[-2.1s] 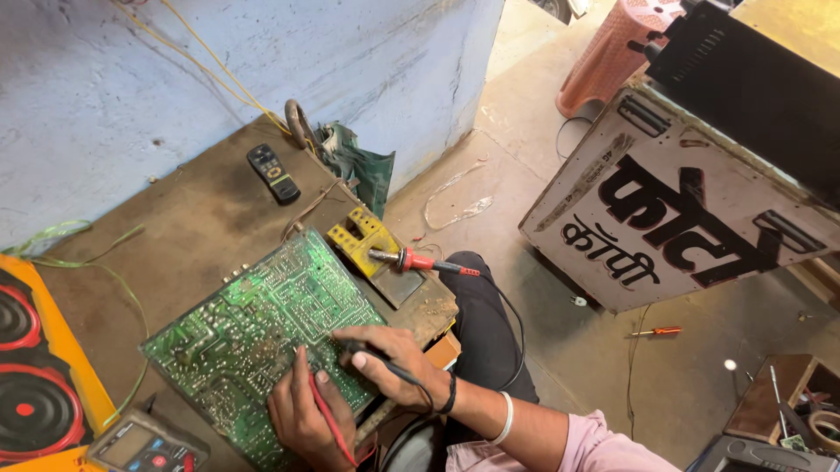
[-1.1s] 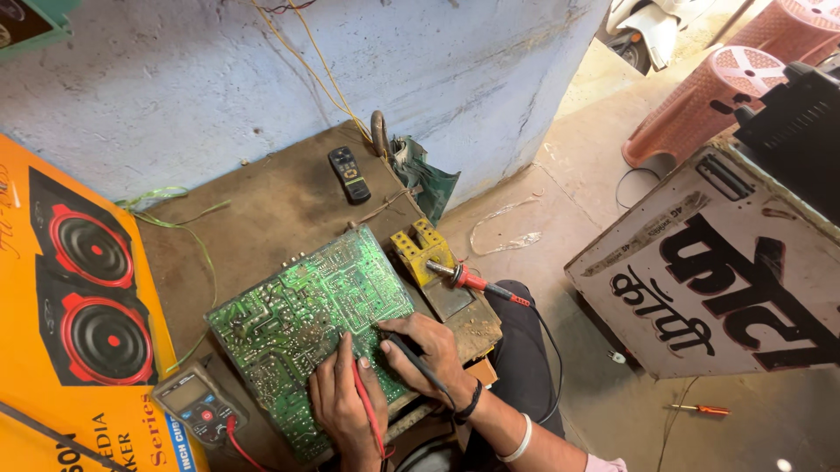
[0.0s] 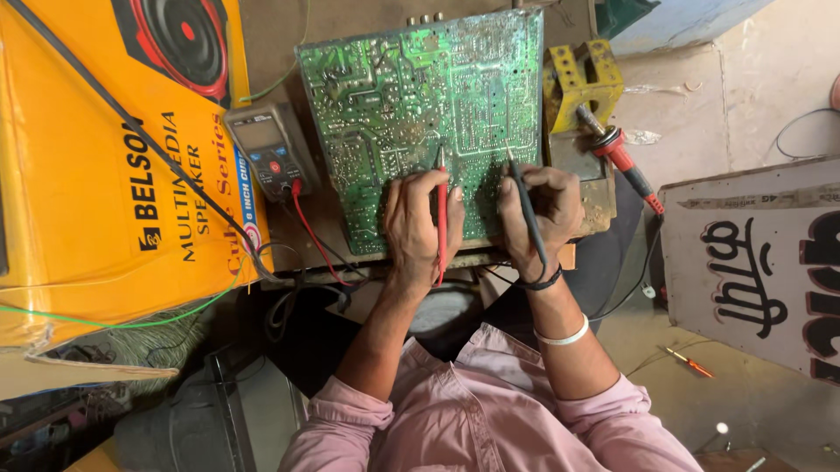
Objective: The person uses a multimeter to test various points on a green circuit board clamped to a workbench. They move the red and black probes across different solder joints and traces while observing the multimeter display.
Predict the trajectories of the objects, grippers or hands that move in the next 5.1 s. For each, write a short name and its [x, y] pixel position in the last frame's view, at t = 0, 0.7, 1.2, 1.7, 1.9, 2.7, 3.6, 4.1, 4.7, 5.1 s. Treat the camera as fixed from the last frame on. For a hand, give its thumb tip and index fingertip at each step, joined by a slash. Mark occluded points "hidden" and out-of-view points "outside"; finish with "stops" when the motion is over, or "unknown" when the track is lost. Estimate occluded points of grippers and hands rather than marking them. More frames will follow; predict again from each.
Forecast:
left hand: [459, 186]/[442, 166] [455, 183]/[450, 156] [454, 182]/[456, 156] [452, 182]/[456, 155] [452, 181]/[456, 155] [453, 191]/[457, 159] [455, 190]/[455, 160] [458, 192]/[456, 162] stops
right hand: [505, 180]/[529, 177] [511, 186]/[518, 173] [505, 181]/[510, 166] [502, 182]/[507, 167] [502, 182]/[505, 166] [507, 185]/[510, 171] stops

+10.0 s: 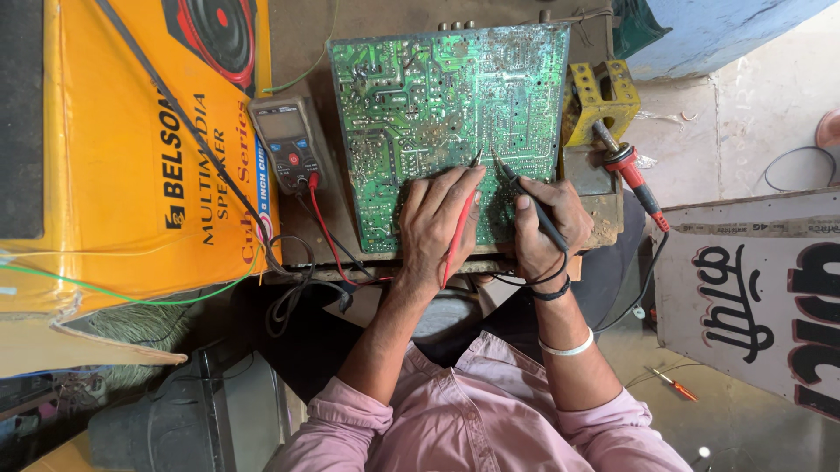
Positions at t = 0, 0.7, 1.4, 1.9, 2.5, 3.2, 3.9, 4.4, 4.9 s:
red multimeter probe: [462, 220] [439, 215] [416, 216] [419, 217] [419, 216] [418, 218] [393, 243] [382, 227] [369, 232]
black multimeter probe: [530, 203] [500, 191] [494, 196] [477, 200] [475, 198] [475, 199] [414, 201] [392, 201] [370, 191]
left hand: [473, 196]/[478, 167] [451, 192]/[442, 168] [421, 184]/[416, 165] [423, 187]/[421, 165] [422, 186]/[420, 165] [420, 189]/[419, 166] [425, 203]/[414, 188] [391, 179]/[383, 175] [369, 179]/[367, 172]
right hand: [523, 193]/[528, 182] [493, 182]/[499, 168] [482, 187]/[488, 174] [464, 194]/[469, 176] [464, 191]/[468, 173] [465, 192]/[468, 175] [465, 227]/[429, 206] unknown

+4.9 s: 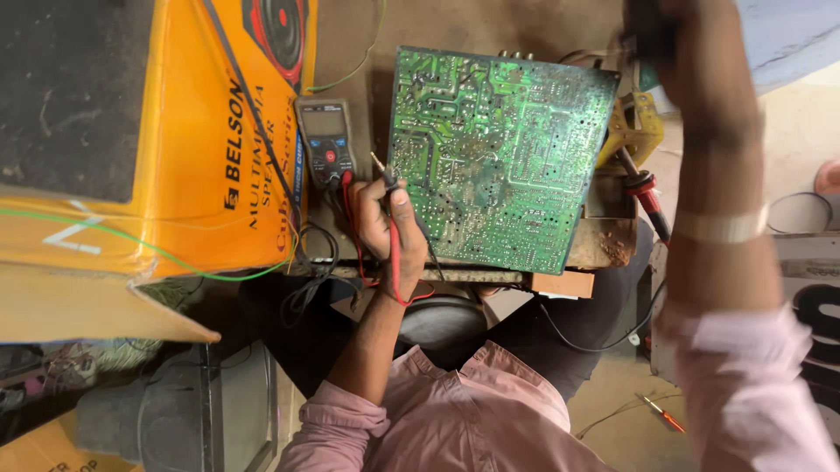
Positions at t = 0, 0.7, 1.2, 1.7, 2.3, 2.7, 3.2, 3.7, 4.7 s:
black remote control: [646, 33] [597, 253] [519, 339] [461, 341] [463, 348] [472, 343] [471, 341] [471, 341] [508, 323]
left hand: [402, 188]/[398, 181] [390, 200]/[391, 188] [390, 203]/[392, 192] [388, 202]/[391, 193] [389, 203]/[393, 195] [389, 205]/[392, 195] [389, 203]/[393, 194] [392, 202]/[393, 196] [398, 201]/[397, 198]
right hand: [657, 45]/[663, 64] [574, 266]/[579, 242] [519, 324]/[502, 316] [456, 305]/[434, 319] [462, 299]/[442, 321] [476, 296]/[451, 316] [484, 288]/[448, 315] [474, 289]/[449, 315] [526, 272]/[495, 290]

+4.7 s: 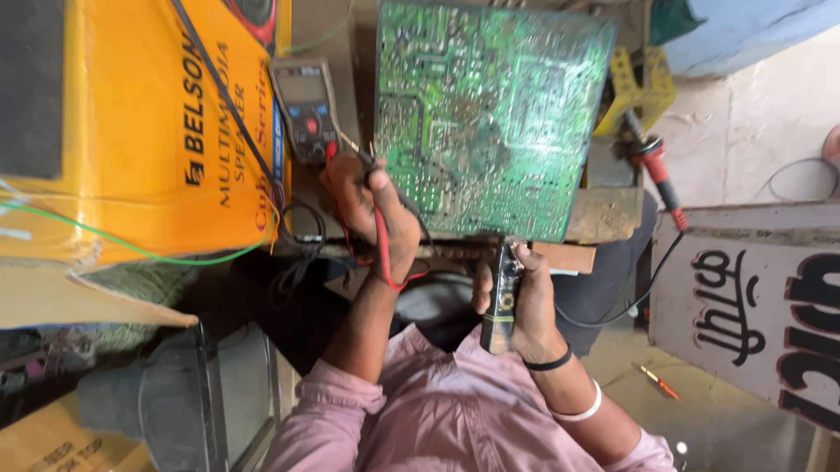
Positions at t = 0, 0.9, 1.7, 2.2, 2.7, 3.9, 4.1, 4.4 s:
red multimeter probe: [381, 223] [382, 216] [399, 224] [391, 239] [395, 233] stops
black multimeter probe: [383, 180] [383, 172] [404, 181] [418, 219] [573, 214] [543, 218] stops
black remote control: [503, 296] hidden outside hidden hidden hidden hidden hidden
left hand: [379, 173]/[379, 170] [384, 165]/[380, 164] [407, 176]/[395, 169] [395, 190]/[394, 174] [397, 190]/[396, 176] [406, 182]/[401, 176] stops
right hand: [521, 243]/[490, 264] outside [473, 212]/[448, 190] [437, 233]/[406, 200] [571, 242]/[557, 219] [528, 199]/[531, 195] stops

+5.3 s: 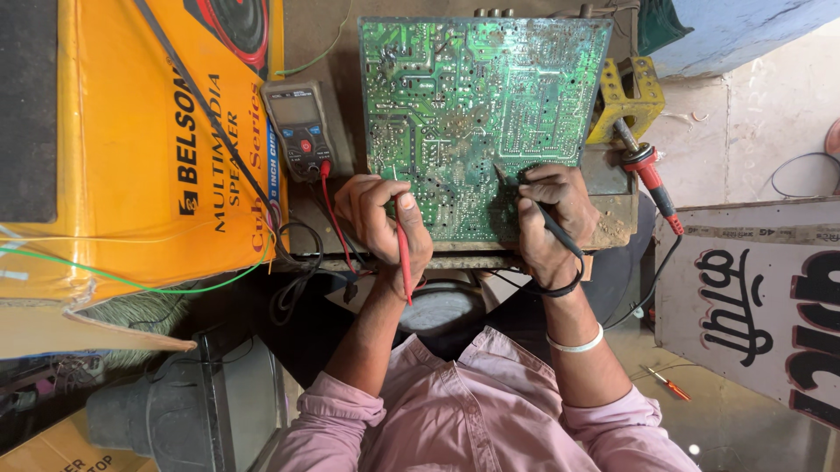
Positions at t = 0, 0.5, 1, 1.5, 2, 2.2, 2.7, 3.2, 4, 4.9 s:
black multimeter probe: [542, 215] [543, 222] [545, 223] [544, 224] [534, 216] [522, 231] [525, 238] stops
right hand: [530, 200]/[532, 194] [529, 204]/[533, 198] [530, 203]/[532, 198] [529, 204]/[533, 201] [517, 188]/[525, 176] [505, 203]/[516, 200] [508, 214]/[511, 206] stops

